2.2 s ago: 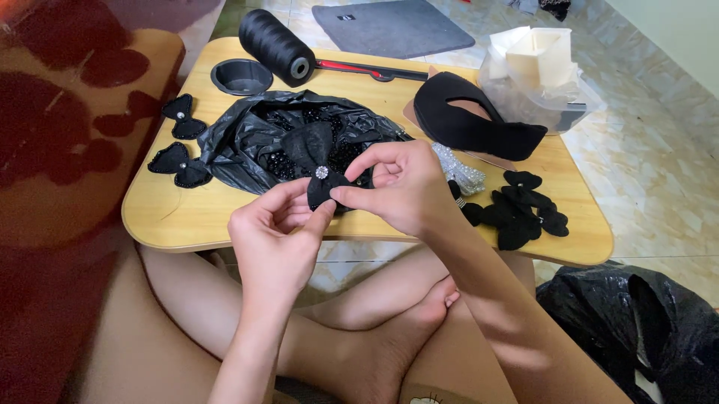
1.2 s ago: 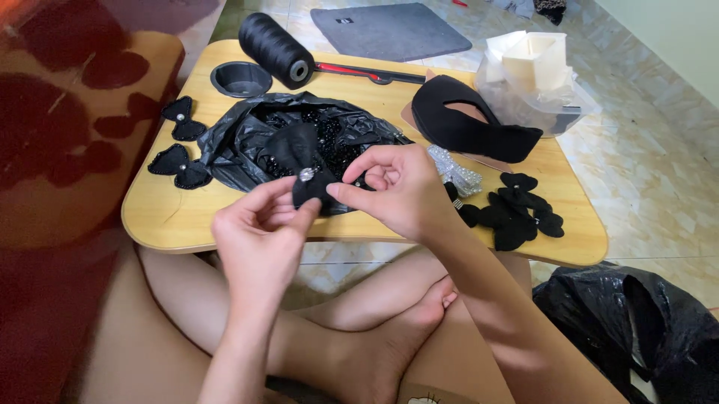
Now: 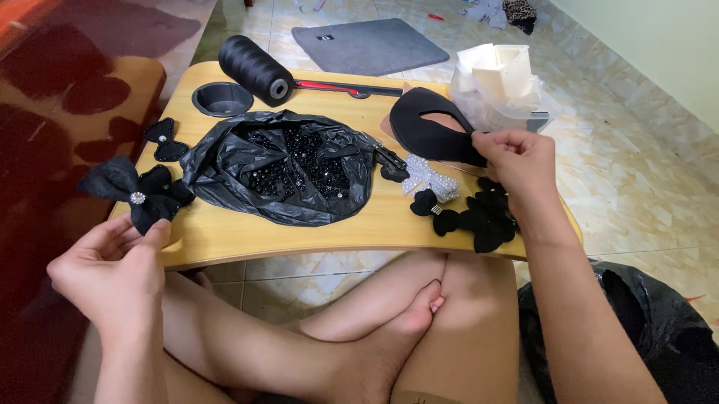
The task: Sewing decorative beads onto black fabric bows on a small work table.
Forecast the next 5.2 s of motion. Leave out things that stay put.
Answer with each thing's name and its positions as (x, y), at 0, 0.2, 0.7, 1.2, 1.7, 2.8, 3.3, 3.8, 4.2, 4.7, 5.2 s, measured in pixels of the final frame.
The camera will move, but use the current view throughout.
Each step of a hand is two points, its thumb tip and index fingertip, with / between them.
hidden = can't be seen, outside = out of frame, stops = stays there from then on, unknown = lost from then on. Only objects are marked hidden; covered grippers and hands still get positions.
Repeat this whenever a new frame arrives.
black fabric bow with rhinestone center: (136, 196) (140, 198) (150, 182) (222, 178) (236, 179) (242, 184) (241, 185) (244, 186) (256, 190) (248, 189) (177, 187)
sewing needle with black thread: (473, 130) (448, 139) (372, 164) (274, 196) (276, 203) hidden hidden hidden hidden hidden hidden
left hand: (155, 227)/(137, 218) (158, 230)/(139, 221) (182, 213)/(163, 202) (258, 204)/(231, 187) (269, 203)/(244, 187) (273, 200)/(252, 190) (270, 201)/(249, 192) (270, 204)/(248, 195) (280, 211)/(259, 201) (280, 215)/(279, 199) (194, 210)/(198, 198)
right hand: (481, 138)/(480, 147) (492, 132)/(495, 144) (443, 154)/(444, 152) (286, 212)/(273, 215) (285, 206)/(275, 211) (284, 210)/(275, 222) (281, 209)/(274, 221) (283, 204)/(276, 219) (278, 205)/(287, 217) (288, 195)/(283, 196) (429, 143)/(432, 145)

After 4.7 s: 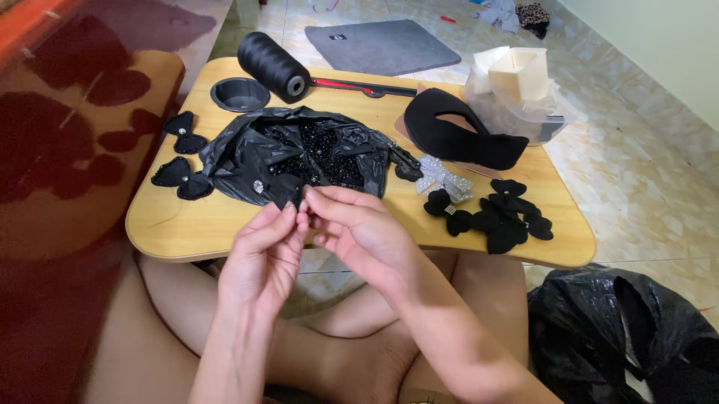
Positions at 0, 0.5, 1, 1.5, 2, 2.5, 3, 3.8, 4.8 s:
black fabric bow with rhinestone center: (263, 185) (194, 181) (137, 178) (222, 173) (238, 187) (263, 205) (289, 230) (284, 234) (301, 235)
sewing needle with black thread: hidden hidden hidden hidden (287, 203) (310, 193) (318, 202) (328, 204) (330, 207)
left hand: (293, 212)/(293, 196) (209, 205)/(214, 193) (153, 200)/(163, 190) (239, 201)/(243, 191) (261, 208)/(264, 198) (292, 212)/(289, 206) (299, 225)/(301, 220) (301, 213)/(309, 216) (319, 217)/(325, 217)
right hand: (304, 192)/(299, 193) (443, 144)/(445, 146) (531, 144)/(531, 145) (284, 218)/(286, 195) (299, 210)/(298, 205) (316, 200)/(313, 201) (325, 207)/(323, 211) (337, 211)/(337, 213) (333, 208)/(331, 210)

